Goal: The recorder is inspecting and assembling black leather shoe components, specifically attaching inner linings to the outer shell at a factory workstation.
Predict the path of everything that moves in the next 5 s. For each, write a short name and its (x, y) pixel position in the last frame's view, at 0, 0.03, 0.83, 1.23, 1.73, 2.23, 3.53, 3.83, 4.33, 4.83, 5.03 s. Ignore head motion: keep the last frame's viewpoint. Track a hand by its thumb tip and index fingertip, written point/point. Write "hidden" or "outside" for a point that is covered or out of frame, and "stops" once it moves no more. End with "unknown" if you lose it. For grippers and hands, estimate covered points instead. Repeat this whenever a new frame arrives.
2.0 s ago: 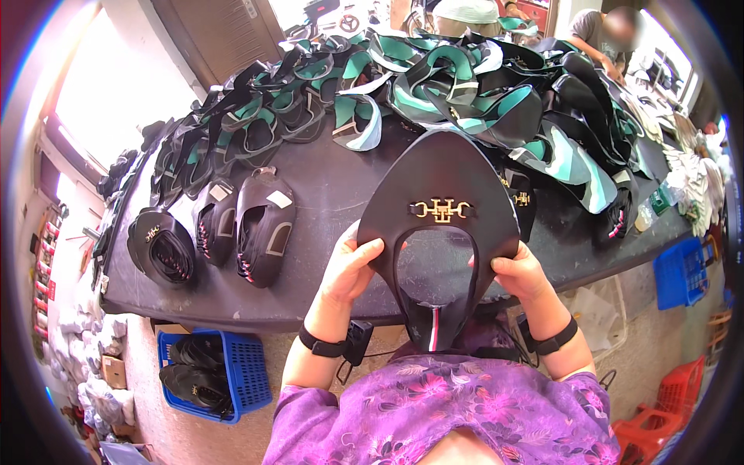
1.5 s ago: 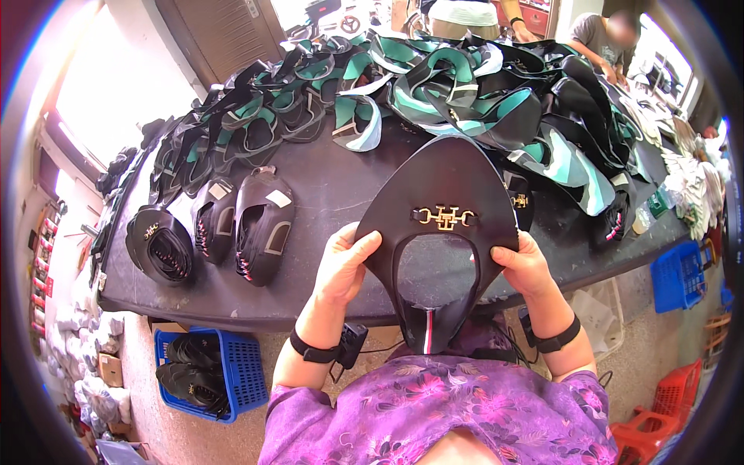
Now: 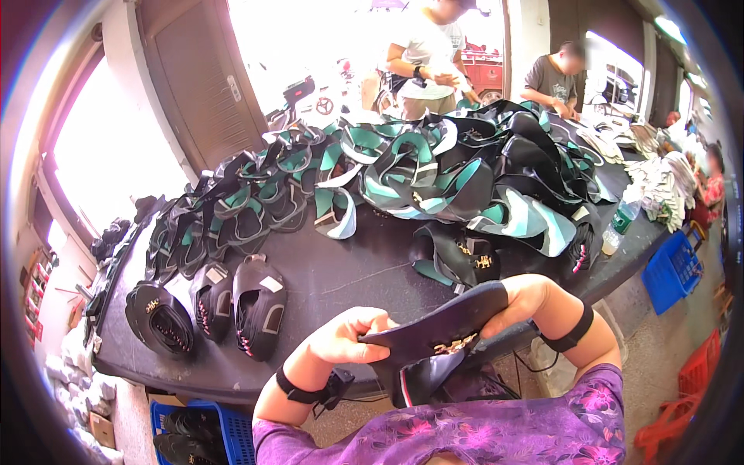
black leather shoe upper with gold buckle: (436, 337) (435, 339) (393, 327) (392, 326) (410, 323) (403, 320) (377, 267) (377, 293) (373, 310) (346, 294) (332, 290)
left hand: (384, 356)/(368, 340) (383, 354)/(367, 337) (386, 380)/(403, 362) (383, 379)/(400, 362) (382, 374)/(380, 353) (361, 349)/(363, 329) (374, 366)/(379, 318) (368, 361)/(373, 335) (381, 368)/(400, 348) (404, 370)/(391, 354) (401, 349)/(389, 338)
right hand: (484, 339)/(451, 330) (481, 341)/(450, 333) (455, 362)/(425, 350) (425, 376)/(406, 360) (470, 355)/(457, 348) (408, 380)/(392, 341) (423, 349)/(420, 338) (432, 342)/(423, 327) (423, 352)/(409, 340) (410, 352)/(413, 348) (416, 355)/(404, 345)

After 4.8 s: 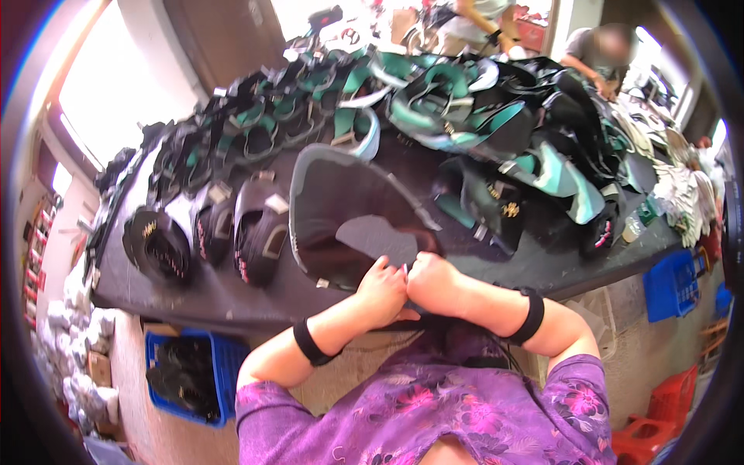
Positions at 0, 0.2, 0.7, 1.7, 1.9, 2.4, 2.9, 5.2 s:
black leather shoe upper with gold buckle: (358, 221) (344, 214) (289, 191) (157, 255) (161, 247) stops
left hand: (408, 314)/(397, 293) (409, 290)/(397, 276) (315, 265)/(310, 236) (171, 282)/(162, 285) (173, 276)/(166, 283) (166, 274)/(162, 271) (286, 251)/(282, 220) unknown
right hand: (418, 295)/(422, 291) (428, 300)/(417, 287) (484, 296)/(479, 291) (473, 294)/(472, 289) (474, 298)/(471, 291) (562, 366)/(552, 351) unknown

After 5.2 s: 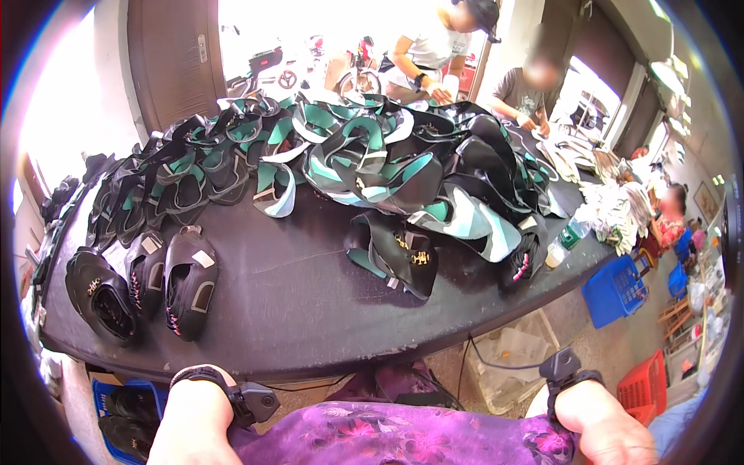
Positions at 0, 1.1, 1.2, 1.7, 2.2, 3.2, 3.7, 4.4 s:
black leather shoe upper with gold buckle: (395, 186) (410, 171) (433, 175) (443, 214) (473, 151) (312, 295) (333, 269) (331, 309)
shoe upper with teal and pale blue striped lining: (467, 223) (467, 223) (467, 223) (467, 223) (457, 232) (436, 237) stops

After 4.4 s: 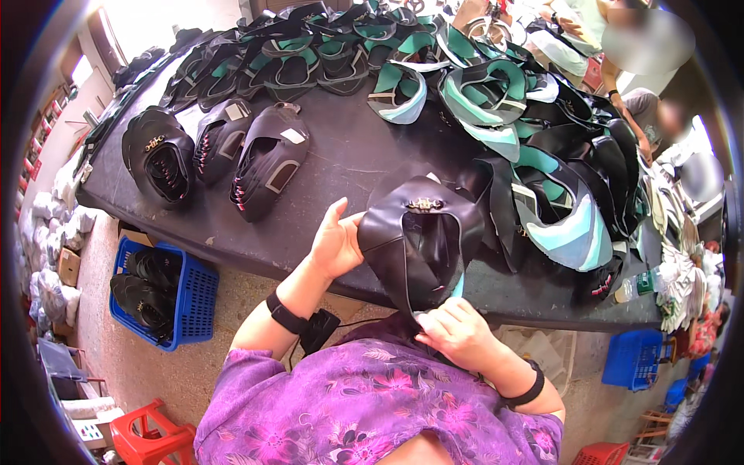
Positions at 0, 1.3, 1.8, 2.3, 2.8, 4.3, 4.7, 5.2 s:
black leather shoe upper with gold buckle: (421, 238) (408, 228) (412, 229) (411, 225) (409, 222) (420, 222) (424, 237) (431, 250)
left hand: (353, 201)/(388, 212) (402, 291)/(418, 277) (400, 313)/(414, 291) (415, 289)/(422, 265) (417, 285)/(422, 262) (415, 303)/(415, 280) (404, 301)/(404, 286) (402, 320)/(382, 310)
right hand: (422, 340)/(422, 317) (418, 300)/(428, 297) (425, 316)/(425, 294) (435, 293)/(434, 267) (432, 290)/(433, 265) (436, 274)/(442, 251) (455, 280)/(439, 273) (456, 263)/(435, 253)

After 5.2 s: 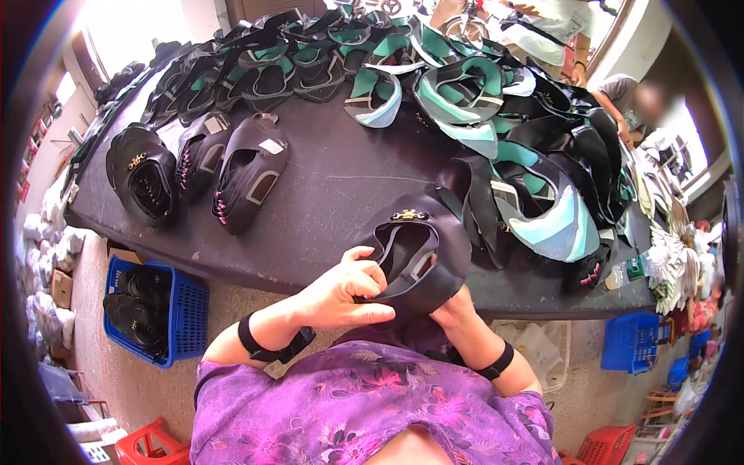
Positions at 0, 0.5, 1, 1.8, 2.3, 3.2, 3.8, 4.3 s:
black leather shoe upper with gold buckle: (413, 252) (412, 262) (424, 252) (402, 233) (398, 232) (404, 251) (424, 249) (420, 252)
left hand: (387, 323)/(367, 315) (364, 303)/(352, 301) (385, 332)/(379, 327) (397, 328)/(385, 322) (385, 338)/(389, 325) (403, 276)/(411, 273) (417, 271)/(419, 266) (413, 283)/(424, 269)
right hand: (440, 264)/(418, 254) (462, 282)/(440, 262) (436, 277)/(432, 257) (436, 233)/(425, 227) (437, 212)/(429, 208) (439, 331)/(443, 316) (458, 326)/(474, 316) (470, 314)/(484, 308)

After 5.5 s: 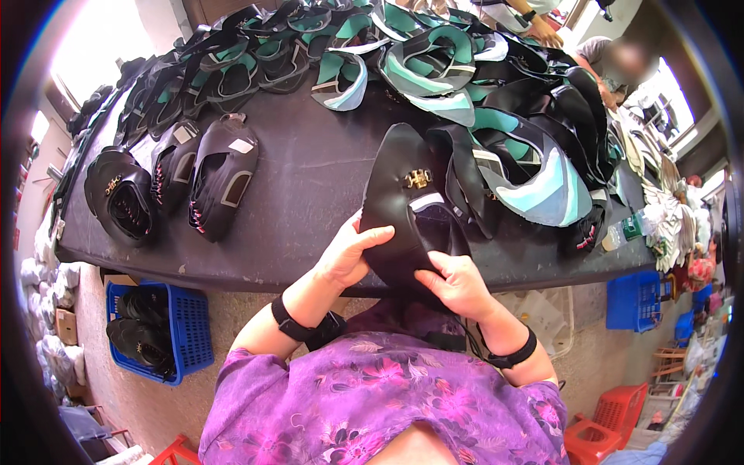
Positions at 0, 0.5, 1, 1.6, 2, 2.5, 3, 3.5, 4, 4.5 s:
black leather shoe upper with gold buckle: (409, 209) (407, 210) (421, 217) (434, 224) (439, 222) (459, 233) (451, 260) (389, 225) stops
left hand: (391, 229)/(402, 213) (375, 213)/(388, 197) (359, 212)/(383, 185) (373, 209)/(396, 171) (382, 206)/(400, 173) (410, 217)/(434, 185) (385, 225)/(419, 208) (339, 249)/(360, 238) (364, 294)/(382, 257) (361, 293)/(372, 244)
right hand: (416, 274)/(424, 273) (410, 280)/(418, 271) (487, 212)/(446, 186) (507, 233)/(462, 203) (506, 232)/(480, 208) (538, 255)/(486, 219) (515, 273)/(488, 246) (419, 282)/(399, 264) (409, 304)/(397, 275) (387, 303)/(370, 293)

